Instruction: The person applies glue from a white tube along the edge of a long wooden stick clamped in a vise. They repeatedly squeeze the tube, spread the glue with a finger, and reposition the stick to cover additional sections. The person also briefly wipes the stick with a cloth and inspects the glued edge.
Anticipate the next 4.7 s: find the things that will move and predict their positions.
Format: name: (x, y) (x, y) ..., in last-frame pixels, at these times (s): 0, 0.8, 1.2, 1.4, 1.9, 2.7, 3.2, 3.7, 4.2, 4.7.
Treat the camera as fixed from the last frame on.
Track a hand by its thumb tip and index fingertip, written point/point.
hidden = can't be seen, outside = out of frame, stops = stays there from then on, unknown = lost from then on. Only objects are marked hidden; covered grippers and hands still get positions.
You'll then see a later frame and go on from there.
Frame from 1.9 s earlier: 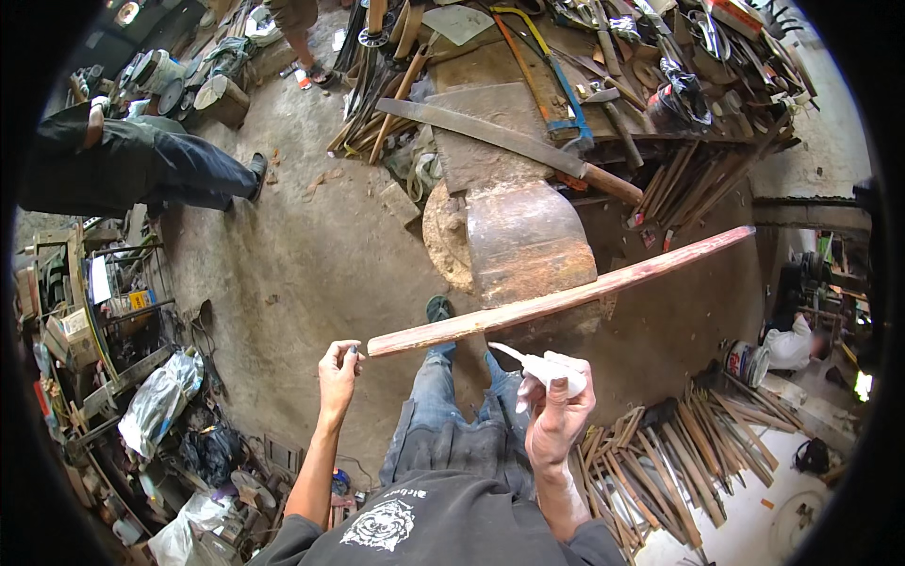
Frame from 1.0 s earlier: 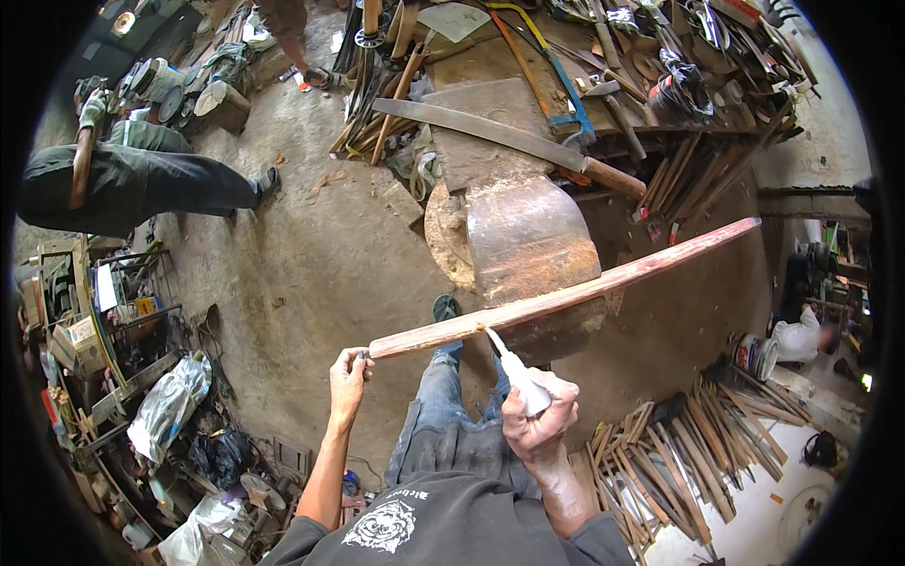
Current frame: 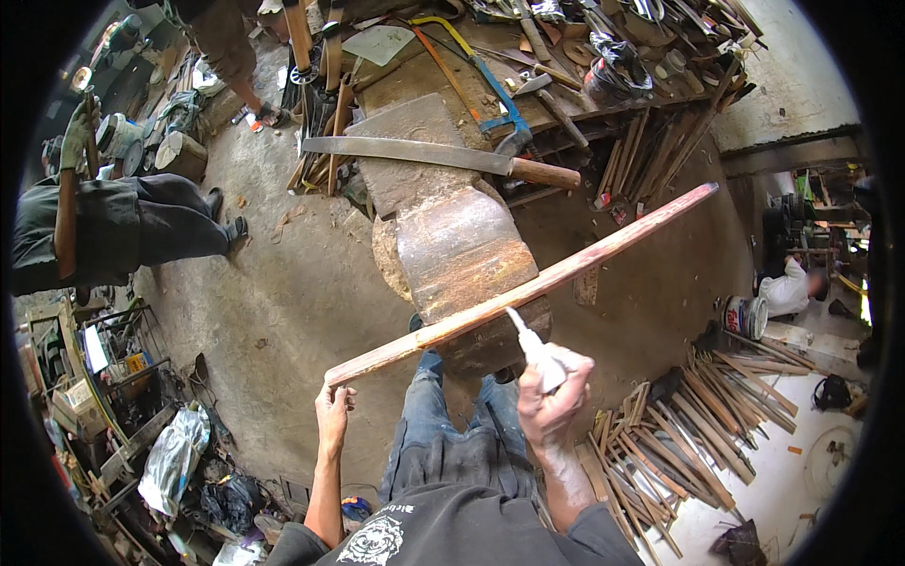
white glue bottle with nozzle: (542, 358) (454, 389) (588, 327) (604, 284) (477, 345) (338, 377) (265, 232) (272, 237) (336, 168) (393, 553)
red can lined with a black plastic bag: (617, 72) (617, 72) (617, 72) (617, 72) (617, 72) (505, 47) (351, 156) (350, 165) (404, 117) (405, 123)
machete with wooden handle: (443, 154) (443, 154) (443, 154) (443, 154) (443, 154) (443, 154) (443, 154) (546, 146) (523, 60) hidden
left hand: (343, 385)/(348, 380) (366, 398)/(370, 391) (419, 370)/(382, 326) (414, 364)/(347, 301) (484, 349)/(452, 329) (364, 359)/(351, 352) (317, 217)/(278, 193) (325, 221)/(286, 202) (382, 154)/(333, 150) (398, 491)/(399, 489)
right hand: (524, 364)/(553, 347) (443, 399)/(470, 379) (584, 330)/(595, 301) (586, 296)/(604, 264) (618, 88)/(620, 72) (583, 81)/(571, 66) (483, 146)/(475, 75) (543, 133)/(550, 145) (538, 88)/(551, 93) (499, 41)/(506, 34)

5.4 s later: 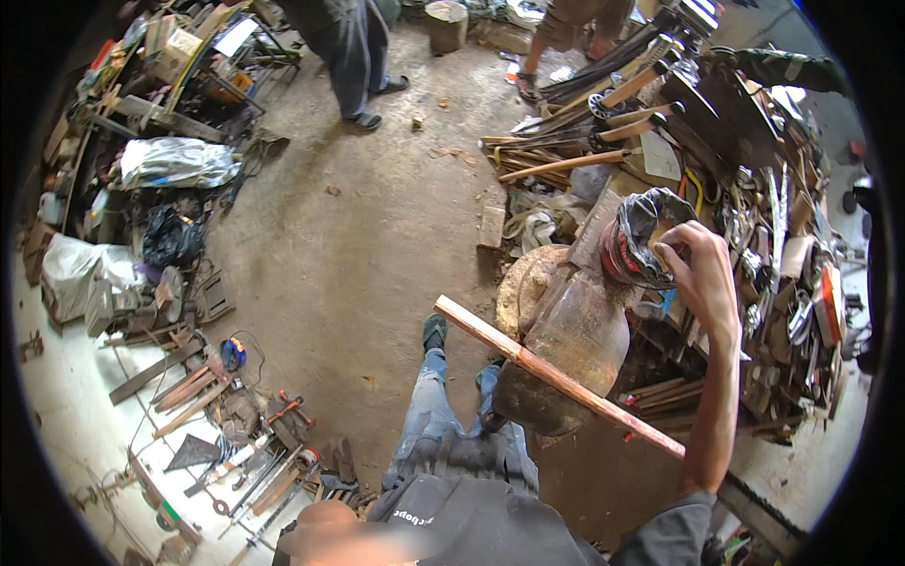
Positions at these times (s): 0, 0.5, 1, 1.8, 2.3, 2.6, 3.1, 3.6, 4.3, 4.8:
long reddish wooden stick (scabbard): (559, 379) (559, 379) (559, 379) (559, 379) (559, 379) (559, 379) (559, 379) (559, 379) (559, 379) (614, 393)
white glue bottle with nozzle: (334, 341) (309, 306) (333, 331) (317, 318) (327, 309) (337, 307) (483, 275) (679, 300) (666, 243) (666, 243)
left hand: outside (328, 294)/(339, 256) (351, 318)/(358, 288) (331, 304)/(335, 276) (350, 301)/(353, 274) (360, 304)/(365, 278) (533, 327)/(584, 265) (733, 419)/(754, 342) outside (588, 389)/(593, 376)
right hand: (667, 251)/(670, 243) (515, 359)/(520, 352) (495, 345)/(498, 335) (453, 321)/(457, 308) (414, 367)/(456, 325) (444, 383)/(499, 351) (529, 392)/(556, 373) (689, 378)/(701, 351) (733, 345)/(760, 317) (450, 381)/(426, 366)

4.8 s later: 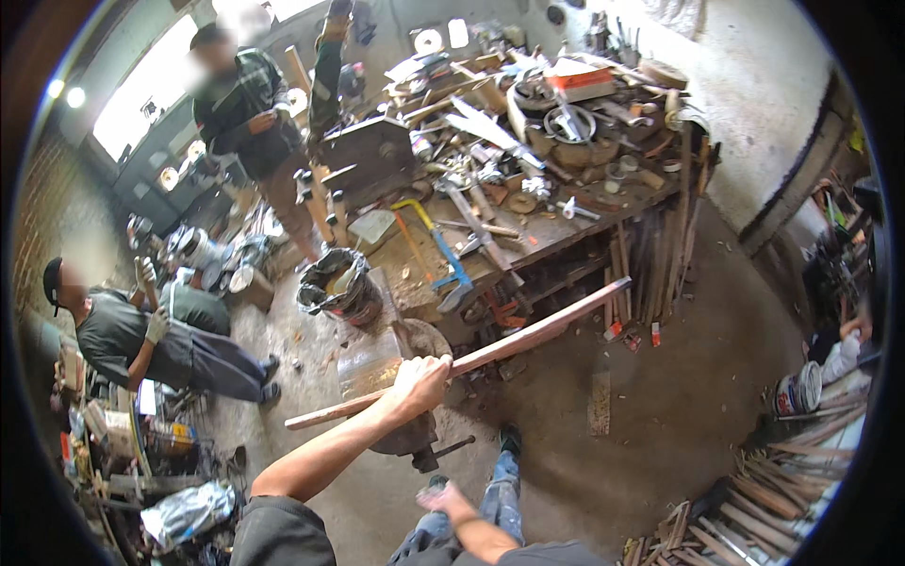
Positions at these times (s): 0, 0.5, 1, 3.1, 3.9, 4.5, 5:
long reddish wooden stick (scabbard): (467, 362) (497, 334) (475, 341) (460, 377) (457, 378) (460, 375) (459, 362)
metal vise handle with ball ends: (452, 449) (361, 476) (369, 486) (396, 467) (403, 483) (484, 442) (489, 437)
left hand: (443, 381)/(441, 373) (449, 370)/(450, 358) (442, 369)/(445, 327) (348, 427)/(342, 417) (343, 428)/(340, 417) (346, 429)/(345, 416) (328, 440)/(325, 419)
right hand: (440, 475)/(418, 483) (403, 459)/(395, 467) (558, 275)/(553, 264) (435, 457)/(431, 448) (417, 461)/(418, 476) (547, 417)/(538, 407) (635, 236)/(610, 213)

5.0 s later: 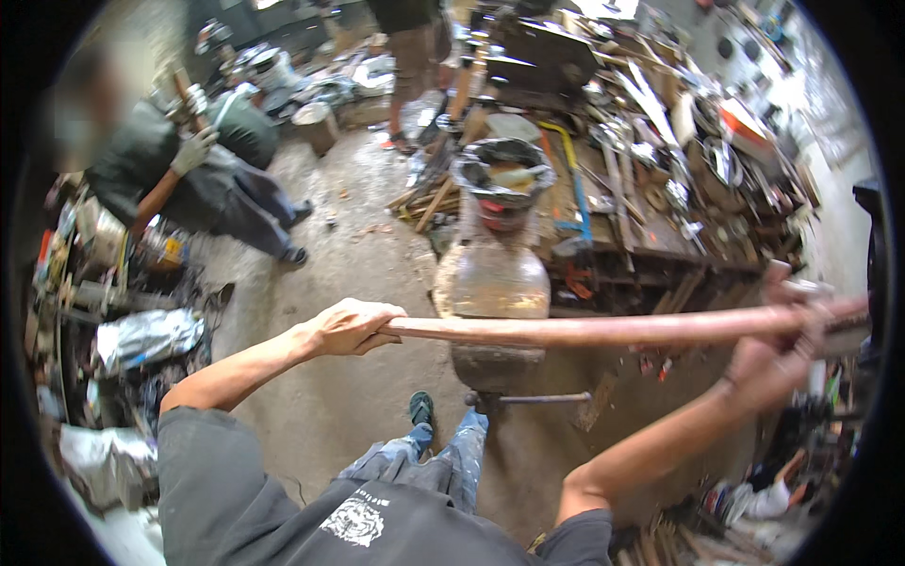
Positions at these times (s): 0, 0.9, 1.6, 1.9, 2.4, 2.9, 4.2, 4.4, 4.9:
long reddish wooden stick (scabbard): (608, 331) (418, 454) (447, 455) (448, 454) (449, 452) (452, 452) (538, 337) stops
left hand: (391, 342)/(399, 317) (388, 398)/(398, 397) (401, 395)/(414, 392) (403, 392)/(415, 388) (404, 392)/(414, 388) (408, 390)/(415, 386) (391, 334)/(397, 315) (385, 338)/(388, 319) (394, 337)/(392, 320)
right hand: (810, 334)/(803, 304) (387, 489)/(403, 461) (434, 504)/(444, 480) (434, 501)/(443, 473) (435, 498)/(443, 468) (443, 495)/(454, 465) (719, 340)/(696, 327) (719, 330)/(684, 328) (706, 322)/(685, 326)

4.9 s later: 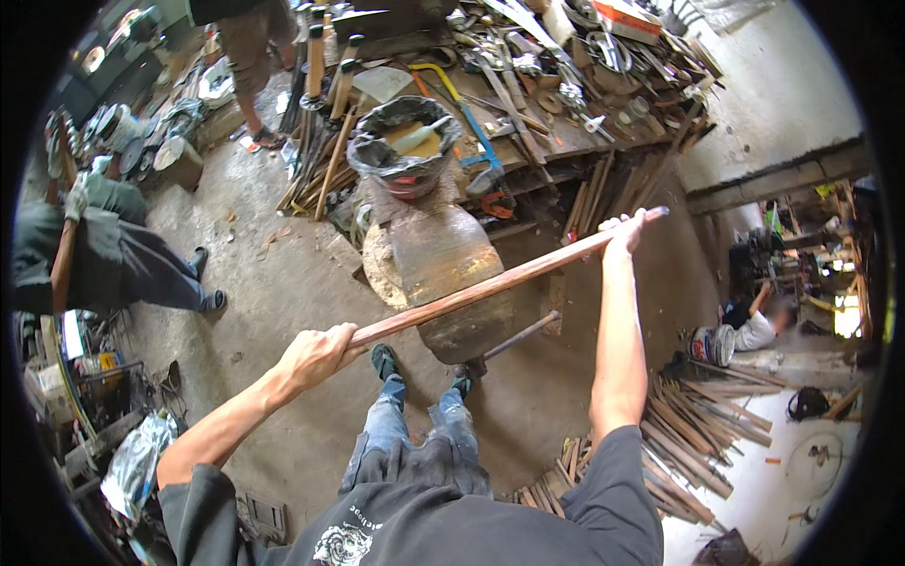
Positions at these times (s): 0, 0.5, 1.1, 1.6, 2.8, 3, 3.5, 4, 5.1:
metal vise handle with ball ends: (519, 337) (512, 341) hidden hidden hidden (546, 340) (426, 409) stops
left hand: (360, 353)/(349, 337) (367, 350)/(354, 335) (364, 356)/(357, 339) (362, 357)/(356, 335) (376, 346)/(360, 330) (379, 344)/(361, 332) (385, 339)/(367, 329) stops
right hand: (643, 209)/(624, 219) (552, 284)/(555, 281) (516, 316)/(527, 316) (491, 347)/(500, 348) (479, 316)/(469, 328) (553, 326)/(539, 346) (625, 279)/(623, 272) (635, 213)/(629, 219) (630, 220)/(623, 224)

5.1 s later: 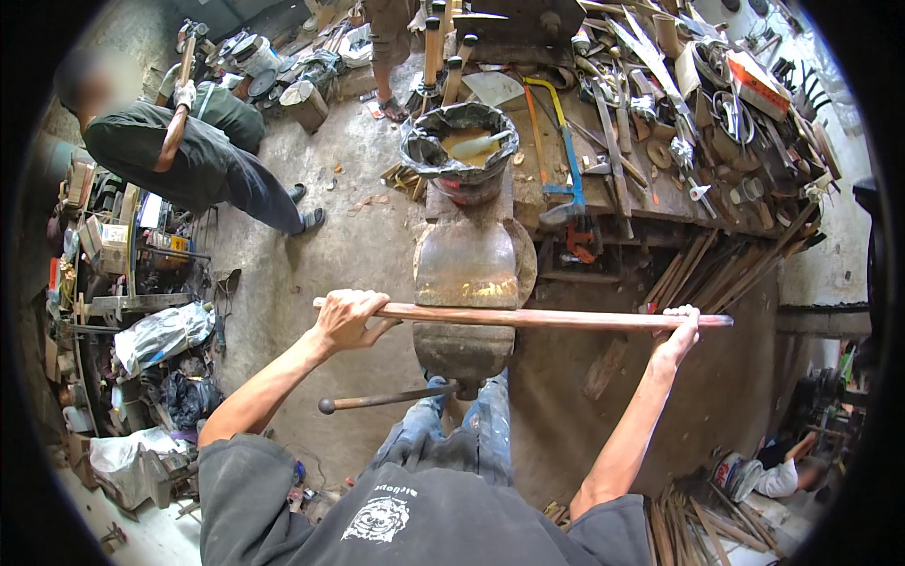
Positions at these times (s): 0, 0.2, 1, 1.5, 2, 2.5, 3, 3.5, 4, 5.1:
long reddish wooden stick (scabbard): (523, 317) (524, 319) (521, 326) (528, 331) (577, 304) (600, 314) (695, 321) stops
metal vise handle with ball ends: (386, 398) (386, 398) (536, 403) (503, 386) (507, 377) (507, 377) (467, 379) (434, 379) (422, 380) hidden
left hand: (390, 322)/(384, 300) (388, 327)/(383, 302) (605, 426)/(606, 419) (555, 377)/(556, 373) (627, 298)/(628, 285) (625, 306)/(627, 297) (503, 390)/(485, 390) (448, 373)/(446, 379) (441, 368)/(440, 376) (510, 472)/(499, 471)
right hand: (695, 308)/(687, 310) (693, 308)/(685, 313) (691, 307)/(686, 309) (698, 313)/(691, 308) (673, 297)/(669, 297) (693, 319)/(695, 298) (712, 337)/(709, 310) (717, 340)/(703, 306) (706, 338)/(706, 298) (728, 291)/(700, 261)

